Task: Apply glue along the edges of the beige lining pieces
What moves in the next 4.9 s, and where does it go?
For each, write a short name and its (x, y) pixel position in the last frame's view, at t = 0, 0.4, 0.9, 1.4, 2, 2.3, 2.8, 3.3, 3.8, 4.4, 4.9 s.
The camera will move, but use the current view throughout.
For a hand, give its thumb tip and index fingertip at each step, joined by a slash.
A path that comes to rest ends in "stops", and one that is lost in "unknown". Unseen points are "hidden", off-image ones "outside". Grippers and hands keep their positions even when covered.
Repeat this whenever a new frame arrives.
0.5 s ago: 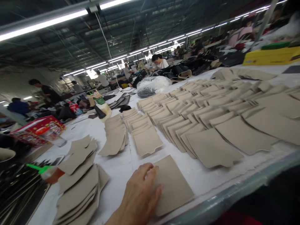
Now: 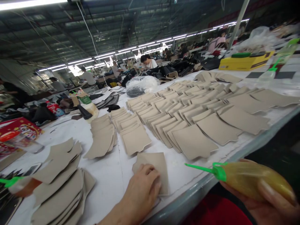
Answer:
amber glue bottle with green nozzle: hidden (235, 180) (220, 180) (198, 172) (200, 172) (200, 171) (201, 175) (201, 177) (198, 195) (203, 179) (202, 175)
beige lining piece: (151, 173) (148, 172) stops
left hand: (157, 183)/(161, 178) (162, 183)/(160, 170) (155, 172)/(160, 161) (156, 171)/(164, 162) (158, 172)/(165, 165) (158, 172)/(165, 164) stops

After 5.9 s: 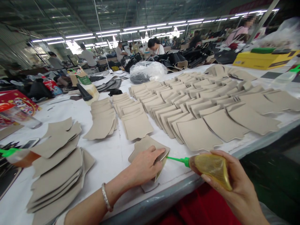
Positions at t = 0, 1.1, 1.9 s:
amber glue bottle with green nozzle: (210, 169) (201, 185) (206, 177)
right hand: (203, 170)/(211, 153) (198, 185)/(204, 166) (200, 181)/(208, 163)

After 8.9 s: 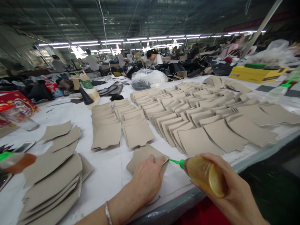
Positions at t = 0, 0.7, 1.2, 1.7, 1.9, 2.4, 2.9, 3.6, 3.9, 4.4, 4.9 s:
amber glue bottle with green nozzle: (204, 174) (209, 176) (209, 177) (209, 177) (206, 187) (203, 194) (203, 196) (202, 197) (206, 176) (207, 177) (208, 179)
right hand: (198, 175)/(202, 158) (202, 176)/(206, 160) (203, 176)/(209, 160) (203, 180)/(208, 163) (202, 186)/(206, 167) (199, 195)/(203, 174) (199, 199)/(204, 177) (198, 196)/(203, 174) (201, 181)/(208, 163) stops

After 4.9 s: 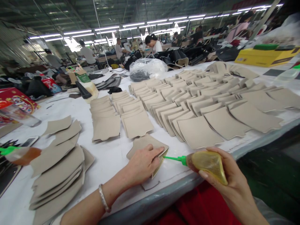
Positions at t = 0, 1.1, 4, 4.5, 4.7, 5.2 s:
amber glue bottle with green nozzle: (206, 165) (203, 171) hidden hidden hidden (264, 169)
beige lining piece: (147, 154) (147, 153) (105, 135) stops
beige lining piece: (67, 133) (67, 133) (54, 137) (154, 166) (164, 167) (160, 161)
left hand: (157, 156)/(165, 150) (156, 156)/(164, 149) (67, 126)/(63, 127) (144, 166)/(152, 172) (147, 169)/(158, 172) (168, 186)/(171, 160)
right hand: (201, 166)/(208, 149) (198, 172)/(205, 158) unknown

